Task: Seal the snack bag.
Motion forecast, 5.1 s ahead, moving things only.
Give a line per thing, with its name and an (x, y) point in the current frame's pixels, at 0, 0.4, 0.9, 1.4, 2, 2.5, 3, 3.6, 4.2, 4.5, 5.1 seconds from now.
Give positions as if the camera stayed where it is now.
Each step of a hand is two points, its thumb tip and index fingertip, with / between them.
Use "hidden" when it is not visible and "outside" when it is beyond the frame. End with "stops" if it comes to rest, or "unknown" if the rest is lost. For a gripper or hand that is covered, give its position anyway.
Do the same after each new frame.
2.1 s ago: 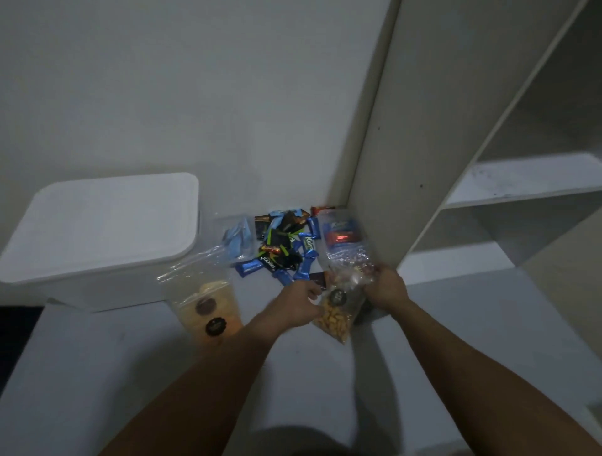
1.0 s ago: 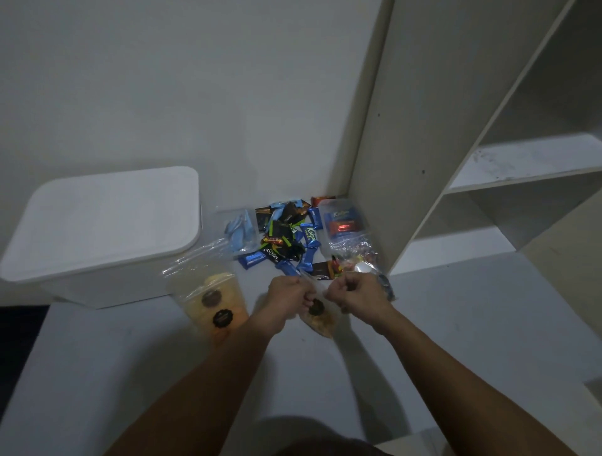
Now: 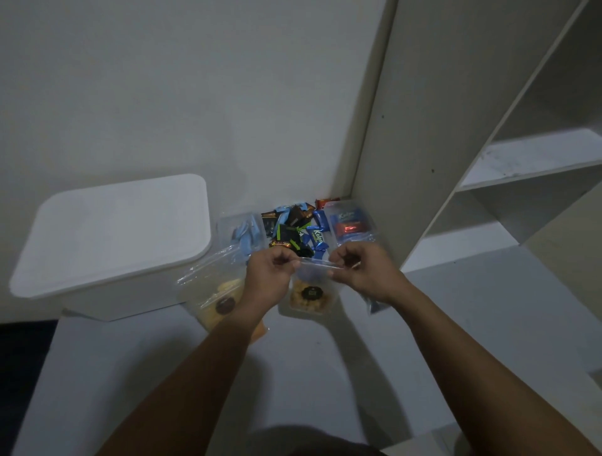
clear zip bag of small golden snacks: (311, 288) (317, 275) (321, 270) (321, 273) (326, 269) (319, 264) (313, 268) (274, 299) (245, 325) (252, 337) (256, 346)
left hand: (297, 260)/(299, 260) (310, 253)/(310, 249) (319, 249)/(319, 244) (323, 247)/(322, 246) (321, 243)/(322, 240) (307, 241)/(307, 237) (299, 248)/(295, 244) (251, 281)/(248, 285) (224, 311)/(224, 320) (233, 325)/(238, 323) (247, 330)/(251, 324)
right hand: (329, 271)/(331, 266) (336, 255)/(336, 260) (335, 247)/(338, 252) (328, 249)/(335, 252) (334, 244)/(336, 247) (338, 243)/(338, 239) (338, 245)/(342, 247) (298, 261)/(298, 266) (263, 283)/(261, 292) (264, 291)/(260, 298) (264, 315)/(261, 292)

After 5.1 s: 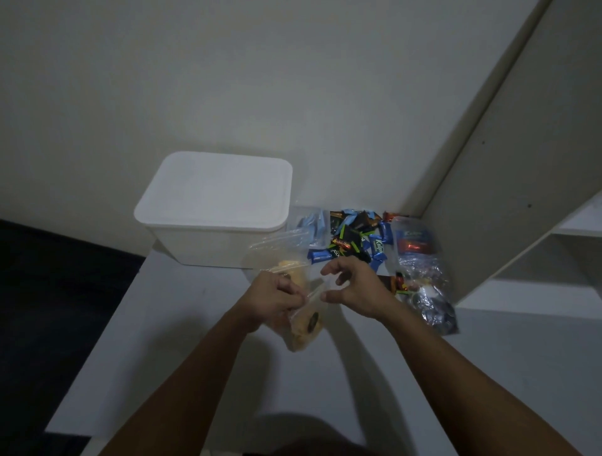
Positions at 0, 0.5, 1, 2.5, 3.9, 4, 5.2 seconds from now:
clear zip bag of small golden snacks: (307, 320) (305, 318) (309, 315) (289, 299) stops
clear zip bag of dark snacks: (431, 303) (431, 303) (431, 303) (454, 297) (412, 294) (409, 296) (401, 286)
left hand: (302, 304)/(306, 300) (299, 296)/(303, 298) (289, 307)/(291, 301) (432, 309)/(434, 293) (397, 282)/(401, 282) (396, 286)/(403, 285) (388, 270)/(389, 264)
right hand: (321, 295)/(322, 275) (314, 298)/(313, 292) (317, 287)/(314, 290) (447, 311)/(457, 302) (420, 279)/(425, 283) (422, 271)/(420, 285) (420, 270)/(418, 272)

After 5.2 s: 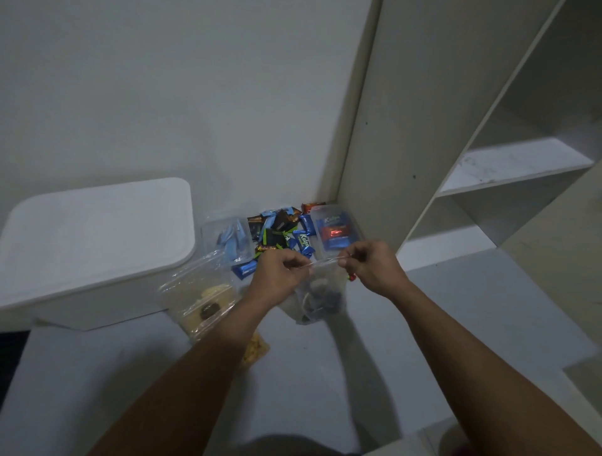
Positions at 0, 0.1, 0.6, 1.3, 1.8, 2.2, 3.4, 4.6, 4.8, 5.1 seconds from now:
clear zip bag of dark snacks: (320, 292) (319, 289) (318, 281) (318, 279) (319, 278) (318, 275) (311, 282) (289, 311) (278, 330) (263, 344)
left hand: (312, 271)/(311, 264) (309, 264)/(310, 260) (310, 253)/(312, 254) (305, 250)/(305, 245) (307, 253)/(307, 248) (315, 251)/(315, 247) (300, 247)/(305, 246) (265, 318)/(263, 315) (246, 339)/(245, 335) (237, 354)/(228, 351)
right hand: (341, 261)/(340, 264) (341, 261)/(340, 263) (334, 252)/(335, 255) (336, 250)/(339, 256) (332, 250)/(335, 255) (330, 252)/(329, 255) (331, 256)/(336, 260) (309, 287)/(307, 290) (291, 303)/(290, 306) (277, 317)/(276, 316)

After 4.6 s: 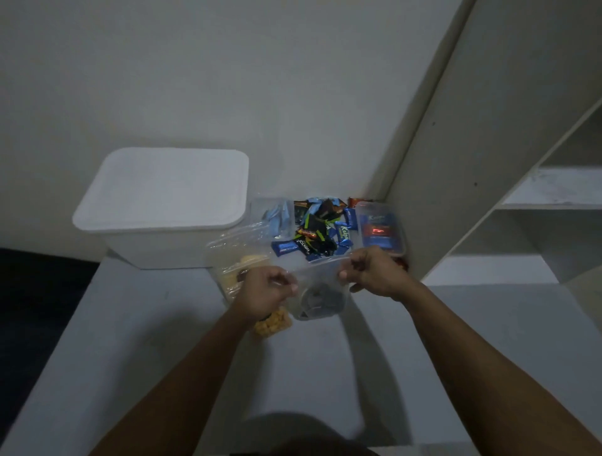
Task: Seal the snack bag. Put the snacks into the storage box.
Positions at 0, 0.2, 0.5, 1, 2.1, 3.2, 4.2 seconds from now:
clear zip bag of dark snacks: (318, 292) (304, 308) (287, 317) (279, 324) stops
white plastic storage box lid: (167, 188) (167, 188) (167, 188) (167, 188) (167, 188) (157, 175) (135, 163)
left hand: (295, 292)/(294, 288) (274, 306)/(274, 303) (263, 317)/(256, 314) (294, 259)/(282, 254) (222, 197)/(216, 197) (101, 212)/(86, 212) (65, 176)/(62, 178)
right hand: (342, 274)/(339, 276) (322, 284)/(320, 287) (306, 295)/(305, 294) (318, 273)/(318, 268) (263, 212)/(265, 209) (234, 194)/(241, 192) (212, 171)/(218, 171)

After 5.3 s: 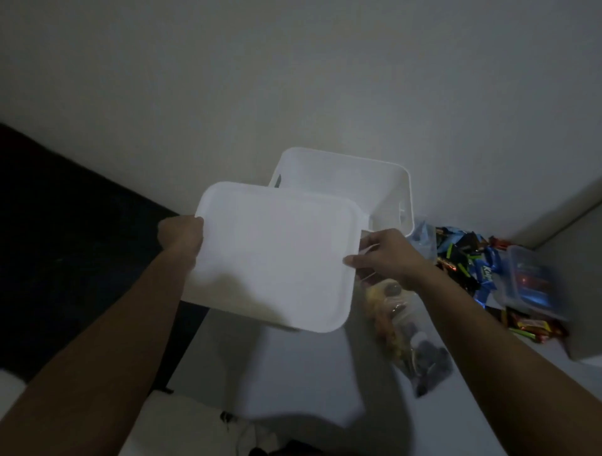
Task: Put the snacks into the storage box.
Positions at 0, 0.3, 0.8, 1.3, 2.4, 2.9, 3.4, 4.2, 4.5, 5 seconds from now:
clear zip bag of small golden snacks: (399, 334) (399, 334) (399, 334) (399, 334) (399, 334) (399, 334) (399, 334) (399, 334) (399, 334) (392, 321)
clear zip bag of yellow chips: (388, 289) (388, 289) (388, 289) (388, 289) (395, 249) (378, 164) (360, 195) (364, 215) (370, 210) (370, 210)
clear zip bag of orange snacks: (388, 314) (388, 314) (388, 314) (388, 314) (424, 271) (429, 172) (382, 197) (387, 217) stops
white plastic storage box lid: (275, 256) (264, 295) (276, 316) (291, 314) stops
left hand: (197, 218)/(197, 223) (196, 258)/(196, 267) (236, 291)/(222, 287) (305, 260)/(301, 257) (413, 219)/(411, 223) (381, 117)/(383, 127) (360, 165)/(366, 173) (378, 190)/(376, 200) (384, 229)/(383, 244) (374, 295)/(372, 279)
right hand: (348, 262)/(355, 259) (333, 310)/(339, 313) (348, 334)/(345, 335) (375, 279)/(369, 272) (469, 245)/(460, 244) (487, 132)/(481, 136) (404, 175)/(397, 172) (424, 189)/(417, 190) (428, 261)/(412, 257) (433, 305)/(427, 300)

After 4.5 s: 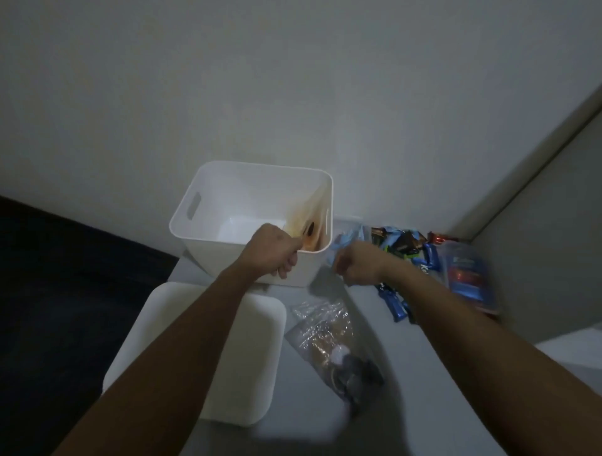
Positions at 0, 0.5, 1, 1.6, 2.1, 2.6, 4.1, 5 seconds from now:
clear zip bag of small golden snacks: (320, 338) (323, 338) (330, 346) (307, 291) (270, 207) (279, 235) (280, 244) (293, 238)
clear zip bag of dark snacks: (346, 363) (357, 368) (368, 375) (383, 268) (296, 189) (300, 231) (307, 238) (310, 238)
left hand: (296, 246)/(294, 264) (305, 312)/(306, 294) (330, 321)/(318, 323) (308, 254)/(302, 259) (266, 178)/(268, 184) (281, 226)/(279, 233) (289, 241)/(290, 241) (297, 216)/(291, 214)
right hand: (347, 274)/(334, 270) (360, 318)/(355, 314) (379, 333)/(378, 331) (412, 219)/(401, 214) (321, 170)/(320, 159) (310, 218)/(315, 216) (328, 216)/(333, 211) (350, 211)/(355, 219)

